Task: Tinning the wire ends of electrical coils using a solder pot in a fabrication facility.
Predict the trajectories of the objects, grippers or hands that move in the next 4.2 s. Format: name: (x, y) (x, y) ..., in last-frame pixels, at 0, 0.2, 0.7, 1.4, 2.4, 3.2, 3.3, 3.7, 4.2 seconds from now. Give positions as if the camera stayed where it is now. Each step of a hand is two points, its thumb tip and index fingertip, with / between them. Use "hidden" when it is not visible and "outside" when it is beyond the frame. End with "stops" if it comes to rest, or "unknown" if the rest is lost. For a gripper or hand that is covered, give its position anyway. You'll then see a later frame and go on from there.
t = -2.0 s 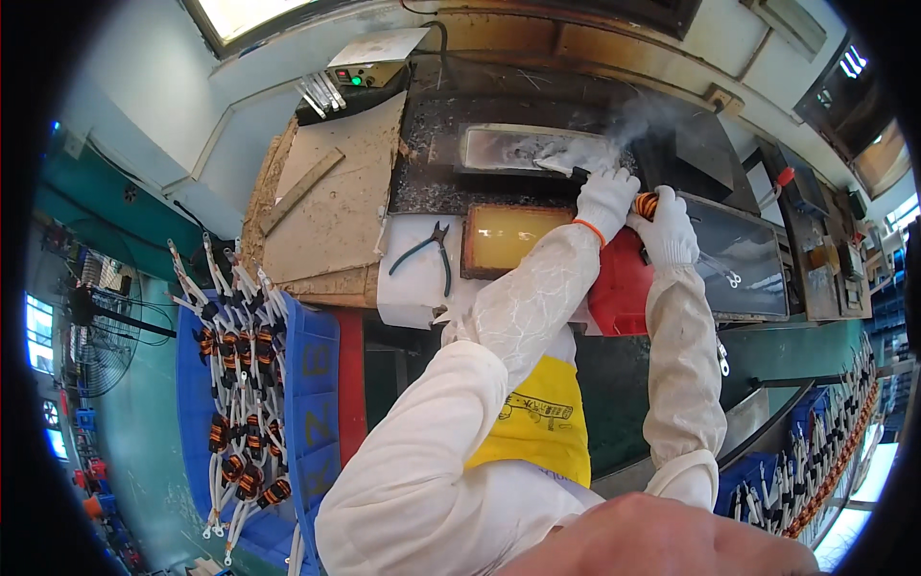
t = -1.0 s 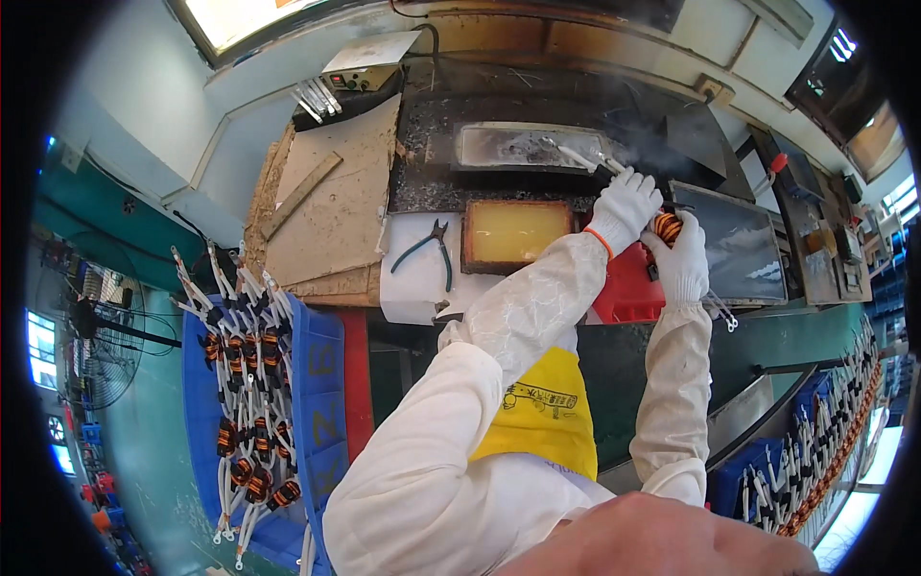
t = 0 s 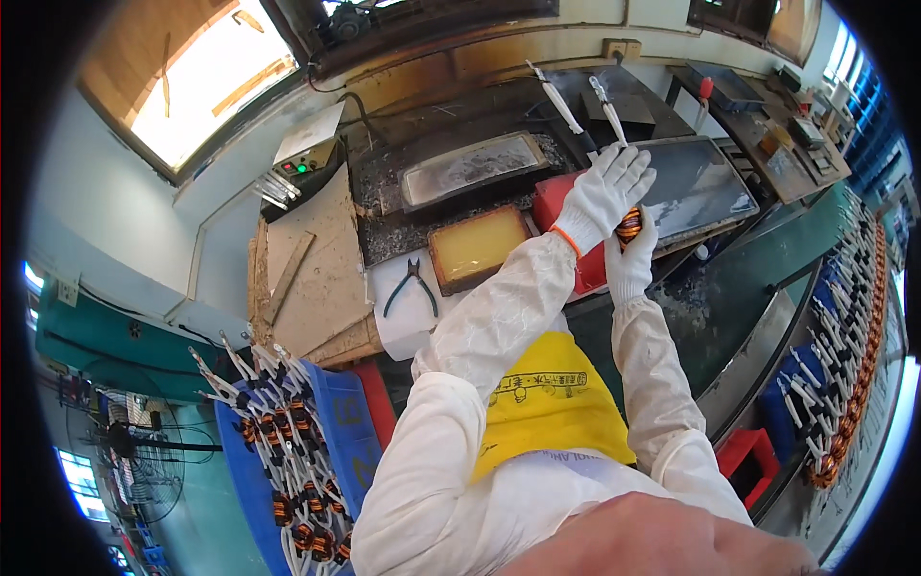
copper toroidal coil with white leads: (627, 222) (627, 223) (632, 220) (635, 216) (629, 220) (672, 240) (686, 255) (705, 294) (719, 301)
left hand: (626, 194)/(649, 172) (619, 193)/(644, 169) (609, 223)/(627, 193) (404, 391)/(388, 373) (402, 399)/(396, 393) stops
right hand: (611, 230)/(641, 206) (611, 229)/(642, 206) (614, 223)/(644, 201) (618, 217)/(651, 200) (619, 224)/(650, 208) (682, 243)/(679, 219) (698, 257)/(688, 232) (719, 300)/(704, 277) (720, 298)/(733, 283)

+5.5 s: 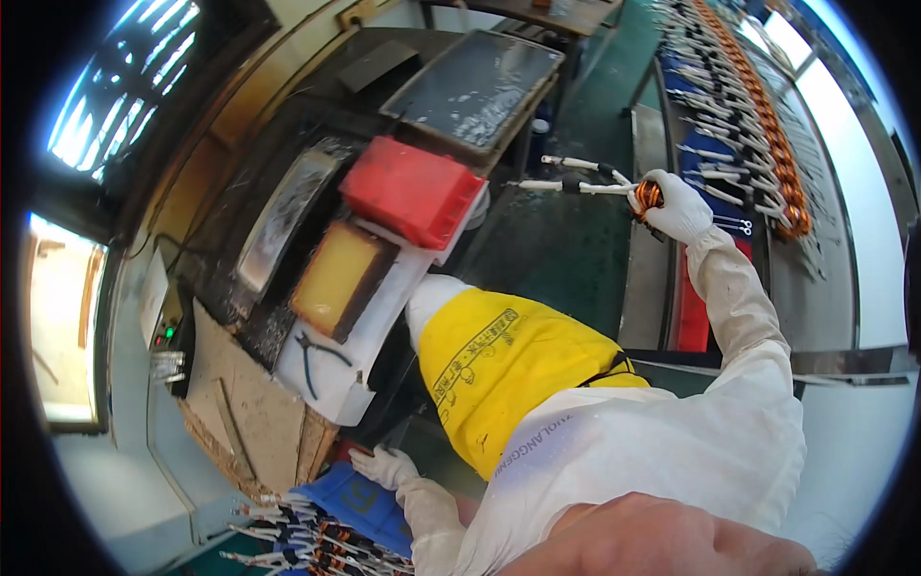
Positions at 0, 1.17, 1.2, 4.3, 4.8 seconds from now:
copper toroidal coil with white leads: (649, 199) (797, 248) (796, 249) hidden hidden
left hand: (387, 452)/(382, 452) (386, 452)/(380, 450) (387, 451)/(380, 450) (429, 462)/(419, 465) (423, 456)/(414, 458)
right hand: (647, 204)/(650, 181) (797, 247)/(803, 236) (796, 246)/(802, 235) unknown

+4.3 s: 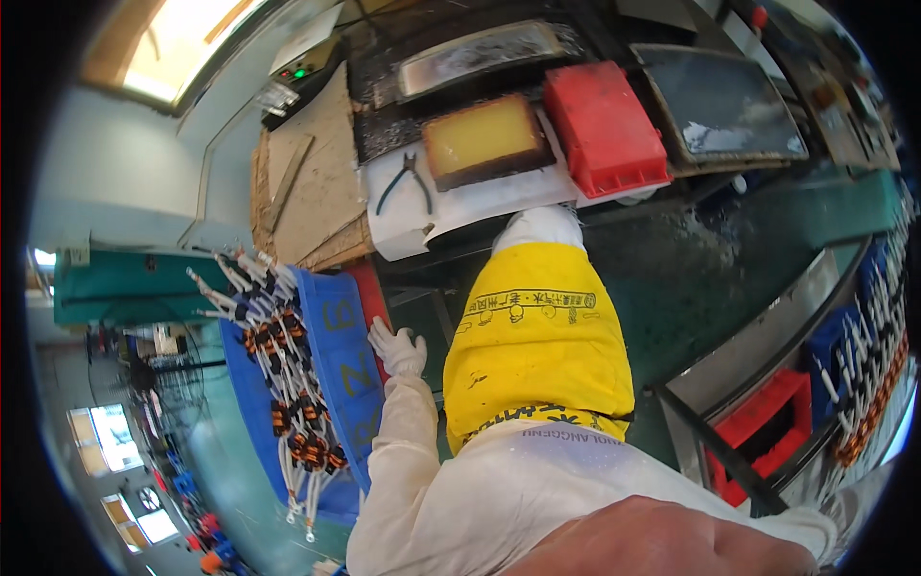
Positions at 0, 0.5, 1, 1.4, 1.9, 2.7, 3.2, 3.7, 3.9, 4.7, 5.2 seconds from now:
T-shaped metal scraper: (638, 68) (638, 68) (638, 68) (638, 68) (654, 66) outside (428, 45) (445, 48) (463, 44) (528, 19) (488, 22)
left hand: (418, 339)/(408, 334) (419, 330)/(410, 325) (342, 292)/(318, 274) (331, 328)/(314, 313) (326, 341)/(312, 326) (332, 338)/(318, 321) stops

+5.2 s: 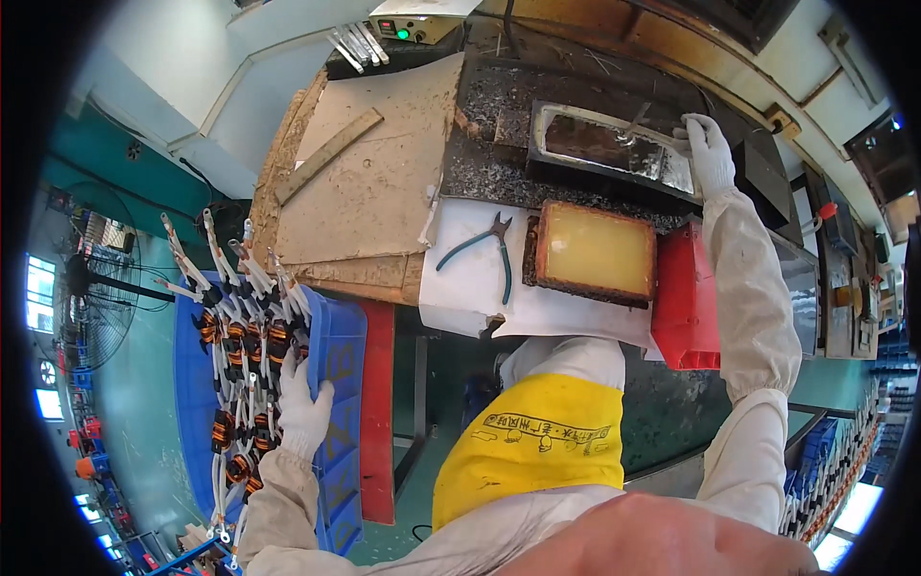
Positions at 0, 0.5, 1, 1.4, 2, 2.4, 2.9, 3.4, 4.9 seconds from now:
T-shaped metal scraper: (655, 128) (691, 138) (684, 140) (679, 151) (701, 171) (722, 170) (704, 175) (685, 171) (736, 172)
right hand: (691, 121)/(683, 118) (737, 137)/(729, 136) (732, 133)/(720, 138) (720, 138)/(711, 143) (743, 167)/(730, 167) (762, 178)/(750, 174) (748, 184)/(736, 179) (735, 186)/(722, 182) (774, 204)/(762, 198)

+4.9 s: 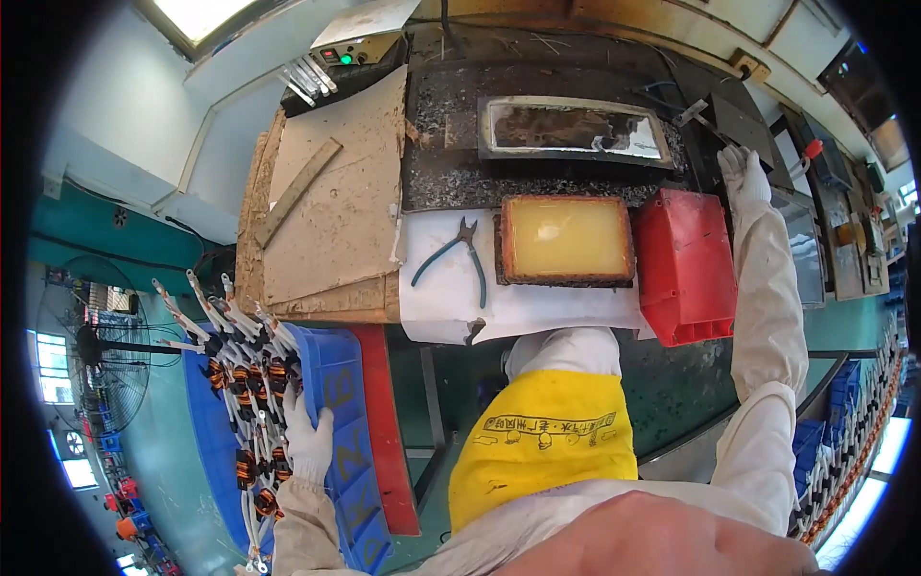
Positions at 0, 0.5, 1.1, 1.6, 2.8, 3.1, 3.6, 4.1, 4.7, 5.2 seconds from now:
T-shaped metal scraper: (708, 125) (701, 113) (648, 114) (630, 131) (612, 131) (608, 131) (608, 131) (693, 113) (699, 113) (724, 183)
right hand: (754, 151)/(741, 147) (742, 134)/(732, 129) (712, 128)/(696, 122) (683, 137)/(667, 130) (675, 139)/(660, 138) (672, 137)/(655, 137) (675, 139)/(657, 141) (745, 142)/(729, 136) (742, 134)/(732, 128) (746, 167)/(736, 170)

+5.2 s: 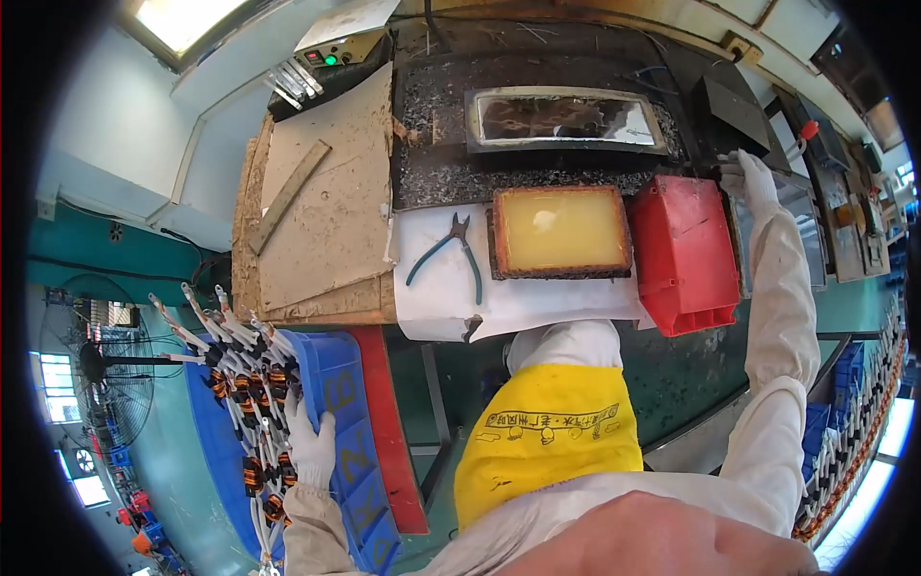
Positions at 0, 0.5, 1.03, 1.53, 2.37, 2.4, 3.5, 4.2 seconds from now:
copper toroidal coil with white leads: (253, 475) (253, 475) (253, 475) (253, 475) (253, 475) (253, 475) (264, 457) (259, 472)
left hand: (324, 419)/(308, 396) (331, 413)/(311, 389) (334, 403)/(311, 379) (330, 398)/(313, 374) (331, 391)/(314, 371) (332, 392)/(312, 372) (248, 465)/(246, 466) (261, 476)/(259, 481)
right hand: (736, 147)/(727, 151) (723, 169)/(713, 162) (701, 180)/(693, 170) (698, 170)/(688, 160) (624, 219)/(602, 205) (583, 265)/(559, 250) (433, 435)/(417, 437) (427, 437)/(414, 439)

